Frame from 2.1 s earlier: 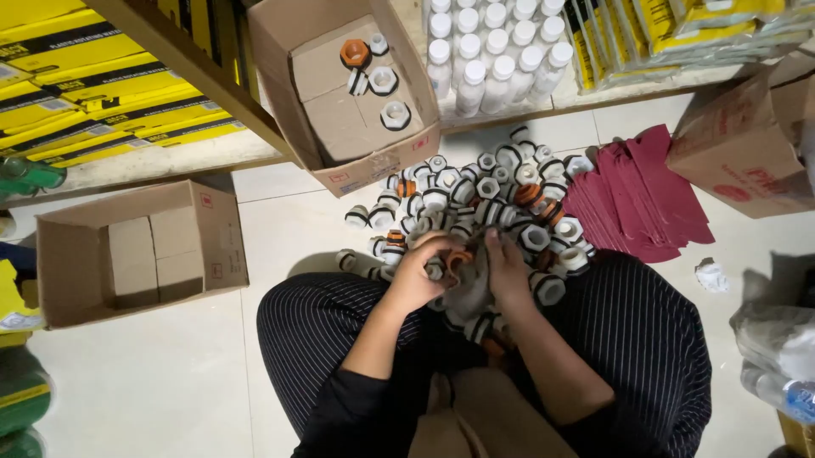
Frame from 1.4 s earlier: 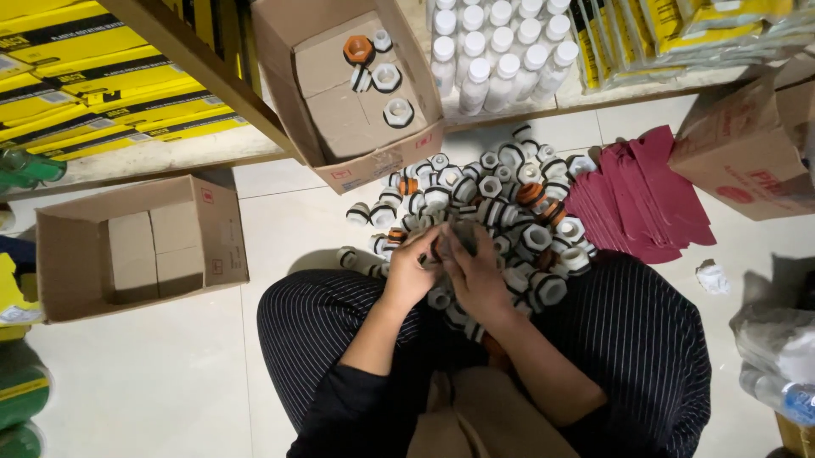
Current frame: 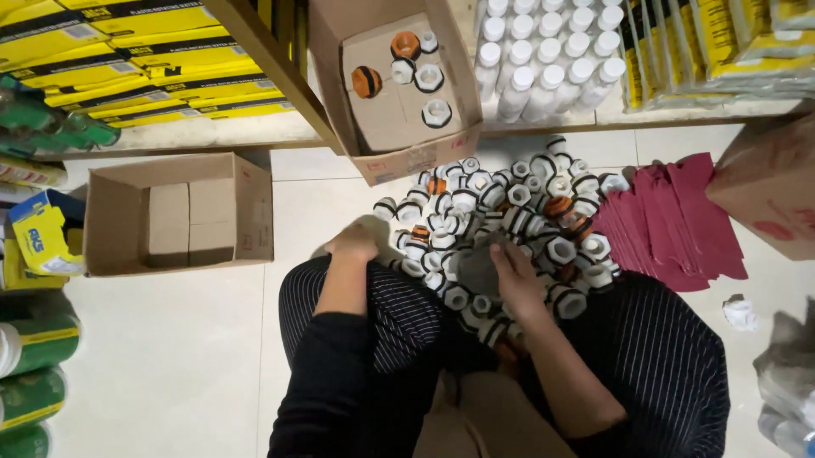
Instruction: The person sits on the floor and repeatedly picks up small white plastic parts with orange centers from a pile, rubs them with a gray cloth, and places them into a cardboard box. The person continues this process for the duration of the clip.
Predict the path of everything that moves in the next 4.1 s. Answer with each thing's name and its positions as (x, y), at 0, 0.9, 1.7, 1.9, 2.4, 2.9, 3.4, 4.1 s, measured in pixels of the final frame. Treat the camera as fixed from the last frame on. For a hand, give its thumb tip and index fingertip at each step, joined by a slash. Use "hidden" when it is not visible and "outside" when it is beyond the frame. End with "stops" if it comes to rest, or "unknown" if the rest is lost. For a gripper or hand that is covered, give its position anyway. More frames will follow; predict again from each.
gray cloth: (479, 268) (465, 277) (491, 273) (482, 272) (473, 297) (476, 310) (456, 302) (465, 307)
small white fitting with black ring: hidden (455, 255) (464, 257) (459, 261) (467, 265) (451, 261) (433, 257) (461, 274)
left hand: (370, 250)/(359, 232) (445, 246)/(451, 272) (459, 250)/(469, 249) (448, 242)/(463, 258) (466, 256)/(466, 271) (472, 275)/(468, 263) (412, 255)/(439, 250) (449, 266)/(463, 259)
right hand: (494, 241)/(511, 247) (456, 269)/(457, 240) (489, 251)/(495, 243) (478, 252)/(485, 256) (481, 260)/(488, 250) (475, 244)/(490, 245) (473, 260)/(487, 251) (477, 264)/(466, 256)

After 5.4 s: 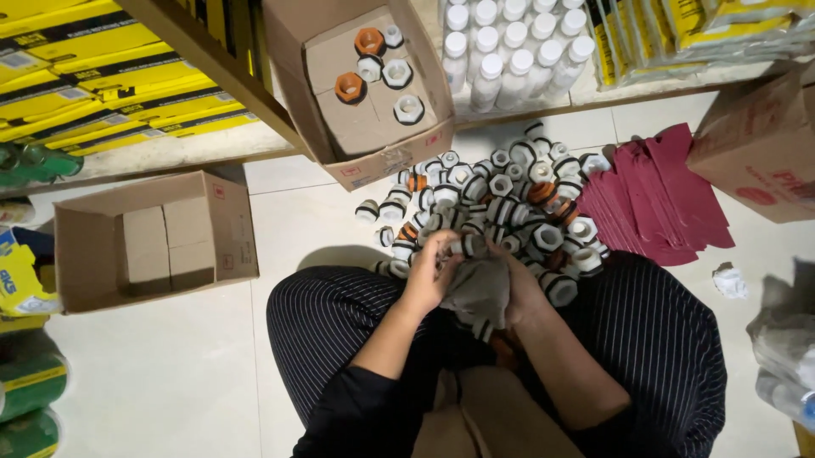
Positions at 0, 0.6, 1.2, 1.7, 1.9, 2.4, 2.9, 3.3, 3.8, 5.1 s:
gray cloth: (479, 290) (482, 273) (488, 260) (466, 271) (473, 272) (472, 276) (464, 284) (460, 280) (463, 280) (466, 272)
small white fitting with black ring: (466, 246) (469, 256) (462, 244) (448, 253) (450, 252) (455, 251) (372, 126) (354, 113) stops
white fitting with black rings: (367, 210) (367, 210) (367, 210) (367, 210) (367, 210) (367, 210) (364, 211) (362, 211) (401, 234) (438, 241)
left hand: (465, 253)/(458, 231) (470, 261)/(468, 229) (466, 259)/(461, 232) (440, 243)/(452, 226) (460, 254)/(466, 230) (453, 252)/(461, 229) (395, 145)/(339, 111) (344, 206)/(349, 202) (402, 232)/(401, 223) (435, 243)/(435, 230)
right hand: (483, 239)/(464, 247) (480, 244)/(482, 231) (477, 239)/(478, 229) (457, 259)/(459, 250) (475, 240)/(483, 237) (465, 245)/(472, 243) (456, 248)/(461, 246) (447, 248)/(449, 248) (455, 247)/(454, 247) (452, 259)/(459, 262)

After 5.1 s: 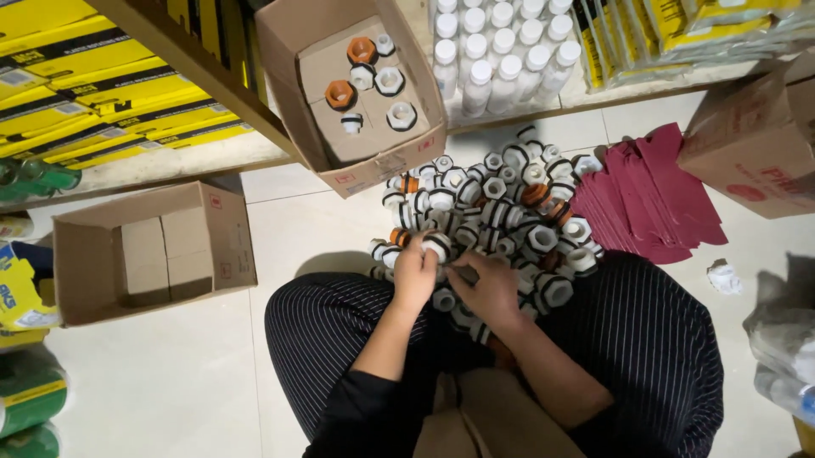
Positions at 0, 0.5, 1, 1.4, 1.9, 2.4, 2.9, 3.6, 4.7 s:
white fitting with black rings: (436, 247) (438, 245) (442, 248) (451, 257) (458, 268) (451, 260) (447, 255) (445, 253) (448, 262)
left hand: (432, 248)/(433, 235) (434, 248)/(437, 238) (438, 254)/(445, 235) (456, 263)/(465, 244) (465, 260)/(474, 247) (447, 260)/(454, 244) (441, 254)/(448, 237) (441, 252)/(448, 239) (451, 265)/(457, 249)
right hand: (450, 264)/(457, 267) (450, 260)/(458, 263) (453, 261)/(463, 260) (459, 257)/(467, 261) (469, 250)/(471, 256) (466, 256)/(468, 268) (460, 251)/(466, 262) (460, 255)/(465, 257) (459, 255)/(465, 254)

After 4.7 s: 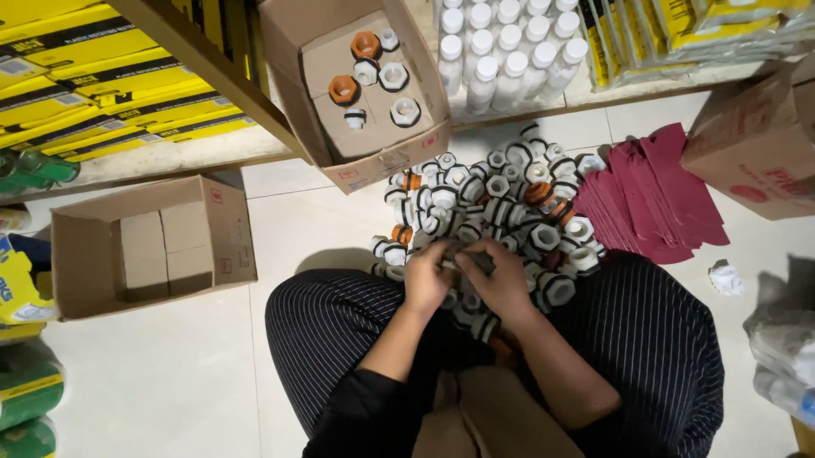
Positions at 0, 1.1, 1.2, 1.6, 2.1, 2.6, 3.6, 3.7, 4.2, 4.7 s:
left hand: (453, 262)/(459, 246) (461, 265)/(461, 256) (454, 263)/(456, 257) (454, 257)/(459, 252) (439, 240)/(442, 228) (459, 255)/(455, 258) (447, 238)/(463, 240) (458, 241)/(464, 239) (457, 245)/(465, 239) (460, 249)/(460, 231)

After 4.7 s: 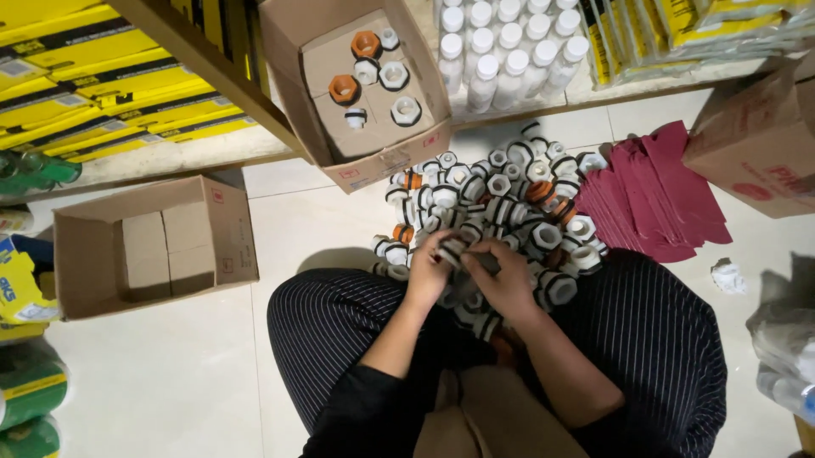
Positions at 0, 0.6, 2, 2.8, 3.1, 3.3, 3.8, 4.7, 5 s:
white fitting with black rings: (451, 252) (448, 248) (467, 277) (453, 251) (468, 271) (465, 270) (351, 99) (382, 97) (382, 97)
white hexagonal fitting: hidden hidden hidden hidden hidden hidden hidden (405, 255) (442, 246)
left hand: (463, 248)/(464, 229) (451, 250)/(455, 226) (469, 275)/(472, 271) (453, 242)/(459, 222) (475, 258)/(485, 242) (461, 262)/(468, 235) (382, 156)/(334, 119) (406, 267)/(404, 244) (453, 252)/(448, 240)
right hand: (467, 251)/(471, 250) (465, 254)/(468, 251) (467, 253)/(465, 244) (478, 251)/(473, 240) (475, 246)/(474, 239) (474, 252)/(468, 242) (491, 231)/(485, 227) (469, 239)/(469, 237) (498, 225)/(492, 224)

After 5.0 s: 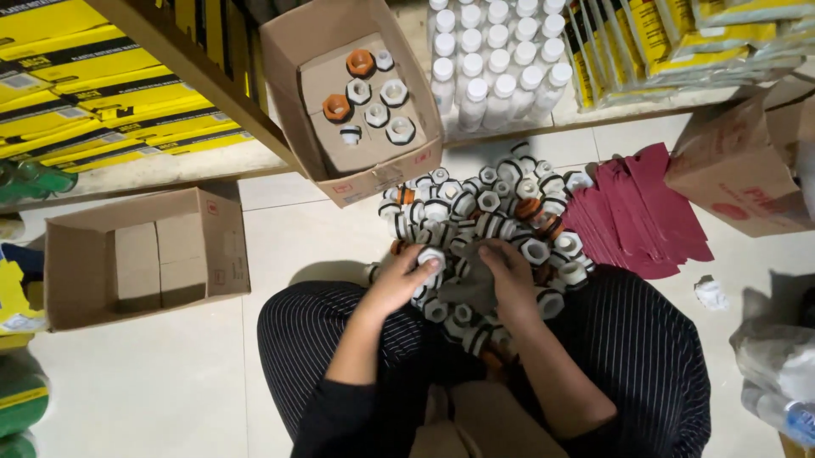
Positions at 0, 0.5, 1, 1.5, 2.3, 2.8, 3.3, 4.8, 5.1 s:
gray cloth: (472, 282) (442, 293) (447, 298) (442, 303) (457, 287) (451, 301) (453, 287) (455, 295) (455, 297)
white hexagonal fitting: (430, 261) (428, 263) (425, 271) (424, 271) (435, 285) (428, 283) (436, 281) (443, 272) (444, 271)
left hand: (440, 266)/(436, 255) (416, 249)/(416, 243) (405, 252)/(431, 259) (398, 254)/(433, 261) (417, 263)/(438, 271) (398, 248)/(436, 266) (435, 259)/(460, 266) (449, 273)/(456, 254) (443, 272)/(452, 256)
right hand: (484, 241)/(479, 239) (436, 274)/(445, 265) (436, 283)/(443, 279) (428, 292)/(439, 287) (451, 269)/(453, 271) (445, 279)/(449, 285) (444, 278)/(448, 271) (446, 270)/(459, 298) (455, 263)/(463, 295)

